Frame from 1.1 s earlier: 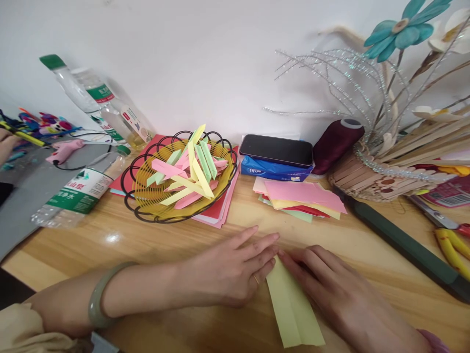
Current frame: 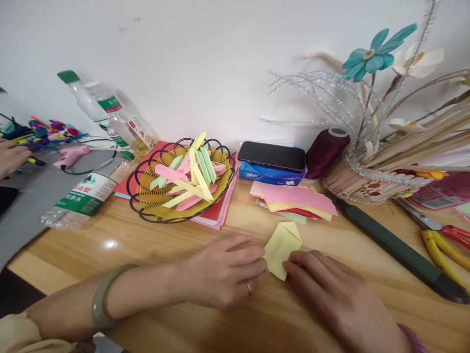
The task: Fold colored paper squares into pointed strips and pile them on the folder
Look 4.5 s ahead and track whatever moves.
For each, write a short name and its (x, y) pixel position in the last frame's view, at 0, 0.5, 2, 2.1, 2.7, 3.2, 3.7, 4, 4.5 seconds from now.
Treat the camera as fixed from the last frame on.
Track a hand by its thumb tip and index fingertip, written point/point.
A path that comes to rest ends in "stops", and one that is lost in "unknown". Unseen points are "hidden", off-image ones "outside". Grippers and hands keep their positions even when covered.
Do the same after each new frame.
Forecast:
yellow folded paper: (281, 250) (278, 247) (278, 244) (278, 245) (281, 251) (284, 284) (290, 297) (279, 289) (274, 288)
left hand: (259, 274)/(263, 273) (256, 281)/(262, 272) (264, 277)/(271, 268) (264, 279)/(271, 270) (258, 273)/(262, 269) (262, 260)/(262, 254) (263, 281)/(269, 274) (260, 266)/(263, 261) (262, 259)/(267, 258)
right hand: (302, 282)/(284, 271) (285, 271)/(280, 279) (285, 260)/(289, 272) (286, 260)/(289, 270) (303, 274)/(284, 271) (286, 268)/(282, 270) (289, 258)/(289, 266) (288, 258)/(282, 258) (289, 273)/(278, 267)

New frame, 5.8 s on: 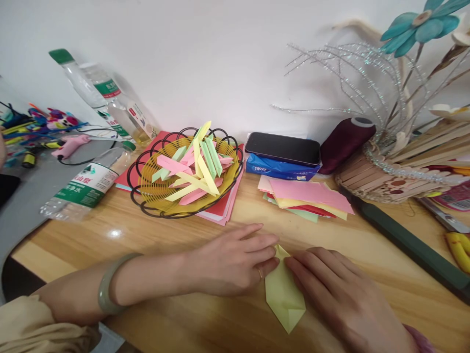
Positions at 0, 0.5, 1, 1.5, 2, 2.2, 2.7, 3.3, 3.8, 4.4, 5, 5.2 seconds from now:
yellow folded paper: (283, 290) (283, 290) (284, 291) (279, 289) (276, 286) (274, 280) (282, 252) (280, 247) (280, 248) stops
left hand: (268, 268)/(276, 262) (267, 269)/(282, 261) (265, 268)/(281, 264) (267, 269)/(281, 262) (265, 263)/(281, 264) (265, 254)/(282, 260) (262, 258)/(261, 263) (267, 257)/(261, 258) (267, 259)/(264, 261) (264, 255)/(262, 261) (261, 257)/(260, 262) (261, 258)/(259, 262)
right hand: (308, 283)/(285, 269) (299, 270)/(283, 264) (298, 267)/(275, 245) (316, 276)/(283, 258) (320, 288)/(297, 276) (302, 282)/(284, 270) (315, 274)/(297, 263) (307, 258)/(301, 262) (304, 253)/(307, 262) stops

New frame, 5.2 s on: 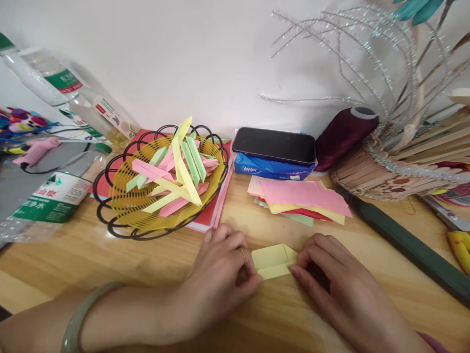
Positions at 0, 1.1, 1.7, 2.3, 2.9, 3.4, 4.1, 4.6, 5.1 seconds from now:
left hand: (252, 269)/(250, 276) (251, 272)/(250, 281) (254, 265)/(256, 269) (254, 259)/(250, 266) (253, 254)/(250, 261) (251, 256)/(248, 264) (245, 255)/(250, 256) (249, 283)/(265, 270) (235, 274)/(250, 265)
right hand: (297, 263)/(302, 276) (293, 263)/(301, 276) (295, 278)/(299, 289) (296, 271)/(300, 285) (294, 270)/(297, 282) (297, 266)/(298, 279) (305, 279)/(289, 276) (330, 320)/(290, 281) (347, 345)/(299, 297)

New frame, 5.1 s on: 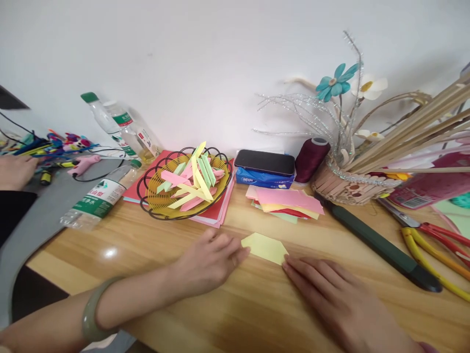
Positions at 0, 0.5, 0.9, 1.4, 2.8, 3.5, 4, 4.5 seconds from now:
yellow folded paper: (265, 248) (271, 257) (269, 249) (267, 241) (266, 236) (260, 235) stops
left hand: (236, 256)/(248, 250) (270, 253)/(283, 238) (264, 266)/(255, 256) (254, 247)/(255, 241) (254, 237)/(252, 238) (254, 234)/(255, 240) (244, 244)/(254, 238) (243, 245)/(255, 238)
right hand: (314, 296)/(283, 270) (298, 265)/(281, 251) (296, 261)/(278, 248) (289, 252)/(280, 252) (280, 241)/(283, 248) (287, 258)/(263, 244) (287, 260)/(262, 240) (282, 257)/(263, 239)

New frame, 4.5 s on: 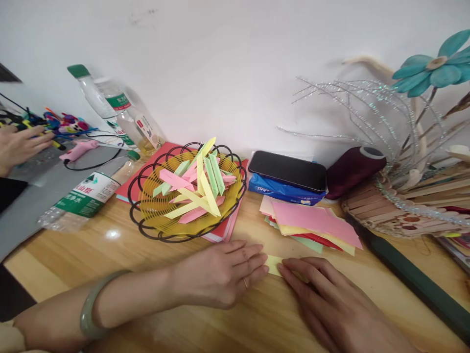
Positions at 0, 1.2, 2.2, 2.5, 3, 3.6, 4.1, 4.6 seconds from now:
yellow folded paper: (273, 265) (285, 269) (284, 270) (283, 271) (280, 271) (282, 271) stops
left hand: (253, 280)/(267, 269) (252, 279)/(267, 269) (253, 297)/(269, 279) (252, 294)/(268, 279) (255, 292)/(270, 277) (252, 295)/(268, 278) (252, 293)/(267, 278) (252, 284)/(262, 280)
right hand: (303, 301)/(278, 271) (308, 267)/(308, 279) (306, 275)/(306, 285) (307, 273)/(305, 276) (318, 302)/(288, 277) (338, 327)/(293, 285) (338, 325)/(296, 283) (353, 318)/(312, 287)

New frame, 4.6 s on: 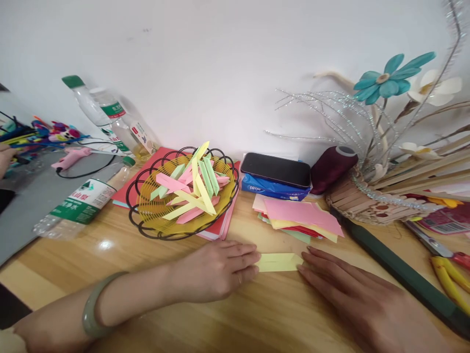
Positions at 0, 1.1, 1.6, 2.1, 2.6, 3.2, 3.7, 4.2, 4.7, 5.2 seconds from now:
yellow folded paper: (277, 262) (274, 262) (272, 262) (280, 261) (277, 263) (276, 265) (323, 298) (330, 292) (323, 290) (321, 291)
left hand: (248, 274)/(257, 271) (258, 254)/(256, 258) (253, 252)/(247, 255) (258, 267)/(273, 259) (256, 278)/(267, 266) (267, 258)/(268, 261) (319, 266)/(318, 271) (336, 261)/(321, 253) (325, 263)/(316, 268) (324, 256)/(308, 257)
right hand: (336, 297)/(301, 273) (291, 259)/(290, 267) (291, 257)/(291, 266) (294, 259)/(292, 267) (294, 256)/(292, 265) (294, 275)/(290, 285) (306, 283)/(301, 311) (319, 275)/(301, 290) (313, 282)/(305, 305) (305, 281)/(301, 303)

